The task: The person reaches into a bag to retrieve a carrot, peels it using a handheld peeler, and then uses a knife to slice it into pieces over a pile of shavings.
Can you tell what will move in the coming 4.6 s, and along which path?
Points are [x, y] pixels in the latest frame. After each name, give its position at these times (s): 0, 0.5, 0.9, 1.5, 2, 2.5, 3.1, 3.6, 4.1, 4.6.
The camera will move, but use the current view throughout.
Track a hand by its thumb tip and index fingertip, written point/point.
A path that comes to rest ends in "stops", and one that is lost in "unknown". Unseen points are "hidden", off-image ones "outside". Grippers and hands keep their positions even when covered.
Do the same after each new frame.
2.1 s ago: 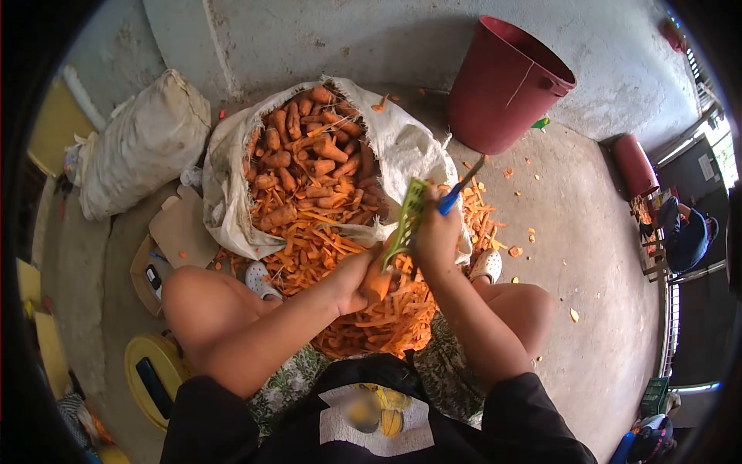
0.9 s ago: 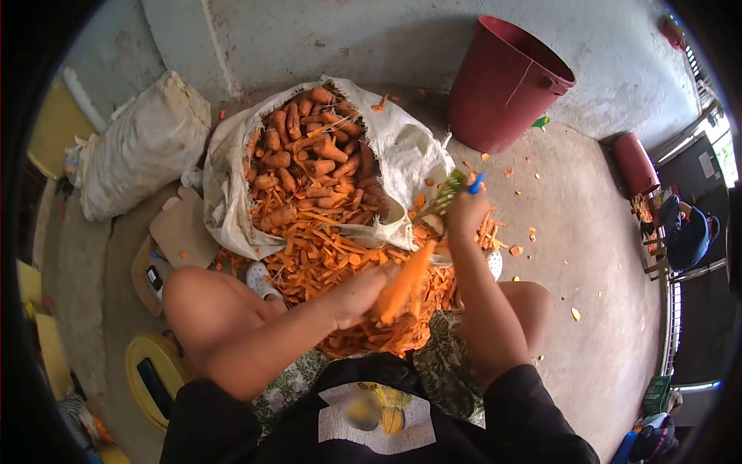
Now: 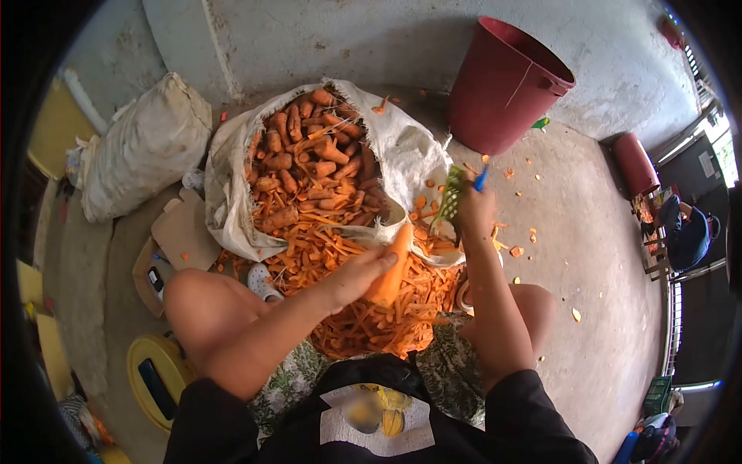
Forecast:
green handheld peeler: [449, 202] [420, 270] [395, 282] [411, 268] [405, 270] [441, 234] [412, 279] [410, 267] [430, 241] [399, 310]
blue-handled knife: [481, 177] [399, 230] [402, 224] [406, 215] [394, 230] [452, 201] [396, 237] [400, 231] [442, 207] [387, 279]
tapered orange carrot: [391, 268] [374, 237] [386, 255] [373, 242] [377, 224] [371, 234] [372, 227] [374, 230] [381, 253] [354, 270]
left hand: [395, 250]/[402, 260] [381, 253]/[375, 235] [398, 265]/[400, 243] [380, 251]/[381, 230] [386, 245]/[380, 218] [383, 254]/[381, 229] [382, 248]/[377, 221] [378, 254]/[380, 230] [381, 267]/[382, 240] [346, 291]/[349, 262]
right hand: [467, 175]/[457, 186] [406, 239]/[408, 235] [380, 259]/[377, 248] [405, 233]/[410, 235] [402, 242]/[418, 236] [445, 208]/[441, 218] [406, 249]/[413, 250] [411, 244]/[412, 238] [435, 215]/[438, 226] [381, 296]/[388, 295]

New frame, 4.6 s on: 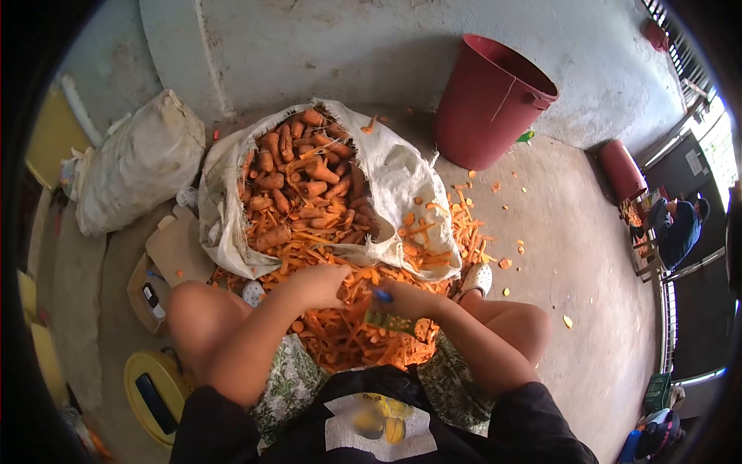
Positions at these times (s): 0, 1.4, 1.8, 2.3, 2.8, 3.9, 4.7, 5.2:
green handheld peeler: [392, 322] [455, 269] [471, 263] [479, 263] [479, 262] [419, 245] [424, 253] [428, 254]
blue-handled knife: [379, 293] [432, 241] [455, 237] [462, 241] [465, 239] [459, 215] [456, 223] [466, 231]
short stubby carrot: hidden hidden hidden hidden [374, 214] [411, 281] stops
left hand: [341, 305]/[343, 278] [341, 269]/[335, 267] [346, 237]/[344, 237] [371, 236]/[371, 231] [377, 220]/[369, 207] [402, 245]/[425, 254] [412, 256]/[430, 266] [410, 249]/[428, 261]
right hand: [374, 309]/[380, 309] [440, 250]/[447, 246] [458, 248]/[463, 245] [469, 248]/[472, 248] [470, 246]/[473, 246] [442, 208]/[437, 225] [446, 220]/[444, 232] [452, 222]/[444, 236]

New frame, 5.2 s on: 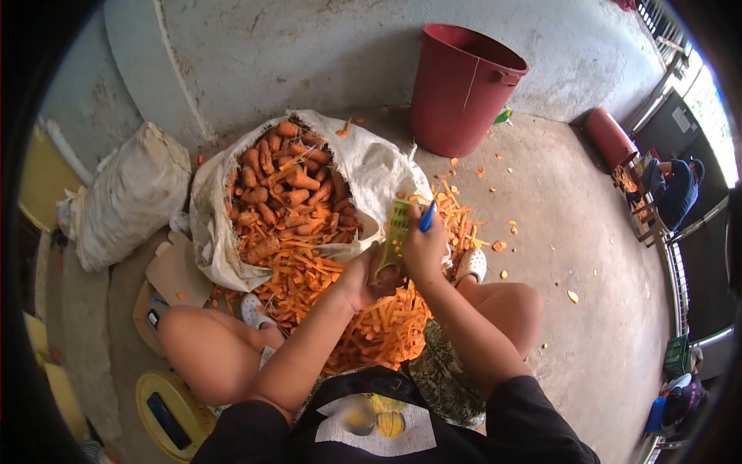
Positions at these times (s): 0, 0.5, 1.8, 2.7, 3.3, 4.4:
green handheld peeler: [393, 241] [423, 213] [415, 223] [382, 251] [397, 226] [393, 240]
blue-handled knife: [429, 213] [463, 189] [455, 192] [408, 219] [428, 207] [426, 211]
right hand: [413, 206]/[407, 222] [444, 187]/[429, 194] [435, 192]/[421, 203] [396, 216]/[401, 227] [413, 201]/[404, 213] [410, 206]/[412, 221]

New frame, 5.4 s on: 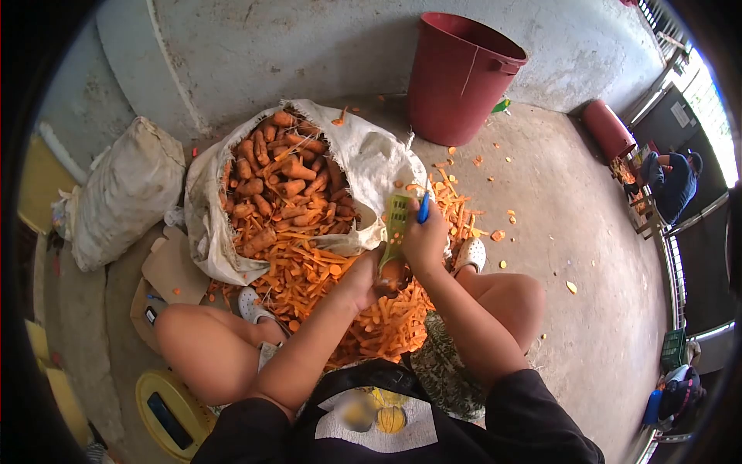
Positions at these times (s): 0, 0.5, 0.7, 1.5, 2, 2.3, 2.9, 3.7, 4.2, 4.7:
green handheld peeler: [395, 234] [408, 245] [401, 268] [428, 246] [393, 282] [395, 259] [399, 277] [421, 236] [398, 254] [391, 289]
blue-handled knife: [424, 205] [402, 217] [380, 236] [426, 215] [392, 215] [401, 214] [378, 247] [433, 200] [406, 214] [381, 251]
short stubby carrot: [392, 274] [369, 240] [362, 237] [399, 283] [394, 246] [365, 234] [360, 234] [367, 243] [348, 242] [339, 253]
left hand: [388, 245]/[406, 255] [384, 259]/[368, 230] [377, 255]/[367, 235] [403, 309]/[417, 276] [405, 262]/[400, 235] [375, 250]/[363, 223] [372, 249]/[363, 227] [366, 259]/[363, 234] [343, 257]/[338, 236] [340, 264]/[336, 236]
right hand: [411, 200]/[411, 211] [411, 224]/[412, 224] [401, 247]/[404, 243] [424, 227]/[429, 234] [377, 243]/[371, 238] [390, 224]/[396, 229] [397, 252]/[398, 248] [419, 208]/[420, 219] [391, 225]/[397, 229] [374, 269]/[373, 273]

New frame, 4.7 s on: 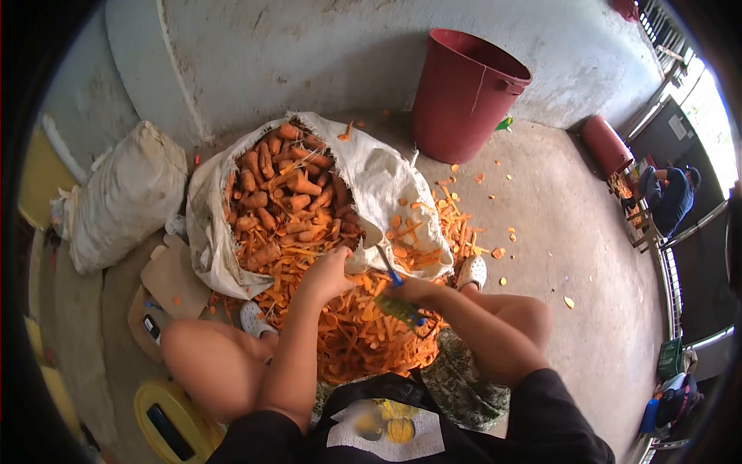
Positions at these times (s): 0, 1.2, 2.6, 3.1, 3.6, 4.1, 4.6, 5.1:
green handheld peeler: [401, 310] [475, 227] [445, 236] [422, 262] [414, 276] [417, 248] [394, 249] [373, 255]
blue-handled knife: [392, 273] [477, 210] [445, 214] [456, 216] [432, 226] [440, 201] [426, 205] [411, 218]
long thick carrot: hidden hidden [328, 158] [377, 234] [366, 275] [349, 282] [342, 264] [353, 267]
left hand: [353, 285]/[348, 257] [333, 210]/[336, 213] [330, 157]/[323, 146] [328, 212]/[354, 201] [361, 307]/[376, 273] [350, 270]/[371, 279] [341, 251]/[355, 250] [344, 254]/[364, 254]
right hand: [386, 290]/[384, 294] [473, 213]/[473, 208] [438, 220]/[442, 220] [432, 218]/[408, 217] [405, 246]/[400, 247] [418, 211]/[416, 223] [398, 217]/[394, 230] [388, 226]/[381, 237]

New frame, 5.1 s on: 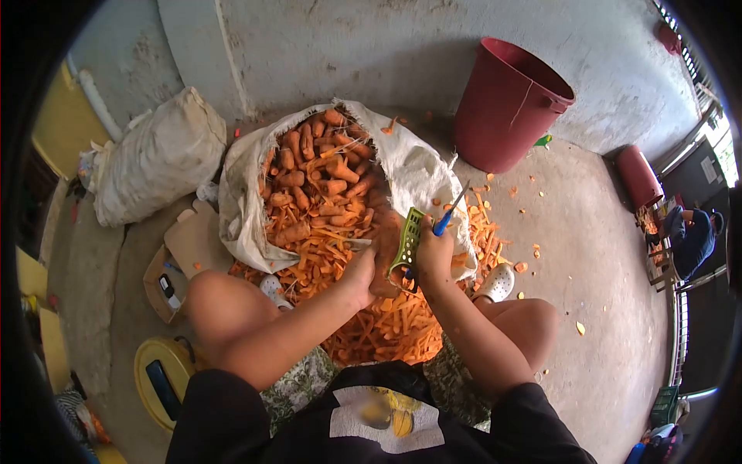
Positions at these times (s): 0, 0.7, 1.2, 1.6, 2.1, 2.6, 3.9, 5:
green handheld peeler: [407, 245] [406, 243] [485, 216] [440, 226] [416, 243] [401, 257] [402, 250] [456, 228]
blue-handled knife: [449, 215] [437, 222] [518, 213] [473, 217] [465, 218] [438, 229] [446, 222] [486, 216]
long thick carrot: [386, 253] [397, 284] [416, 294] [392, 267] [388, 271] [392, 288] [391, 286] [413, 303]
left hand: [379, 239]/[398, 242] [396, 254]/[411, 261] [412, 273]/[420, 289] [387, 247]/[397, 256] [384, 248]/[400, 255] [389, 253]/[408, 257] [389, 254]/[404, 265] [409, 278]/[420, 298]
right hand: [426, 218]/[417, 228] [428, 216]/[428, 230] [510, 205]/[500, 214] [463, 206]/[459, 217] [440, 216]/[431, 230] [423, 224]/[421, 238] [424, 219]/[420, 232] [480, 210]/[475, 217]

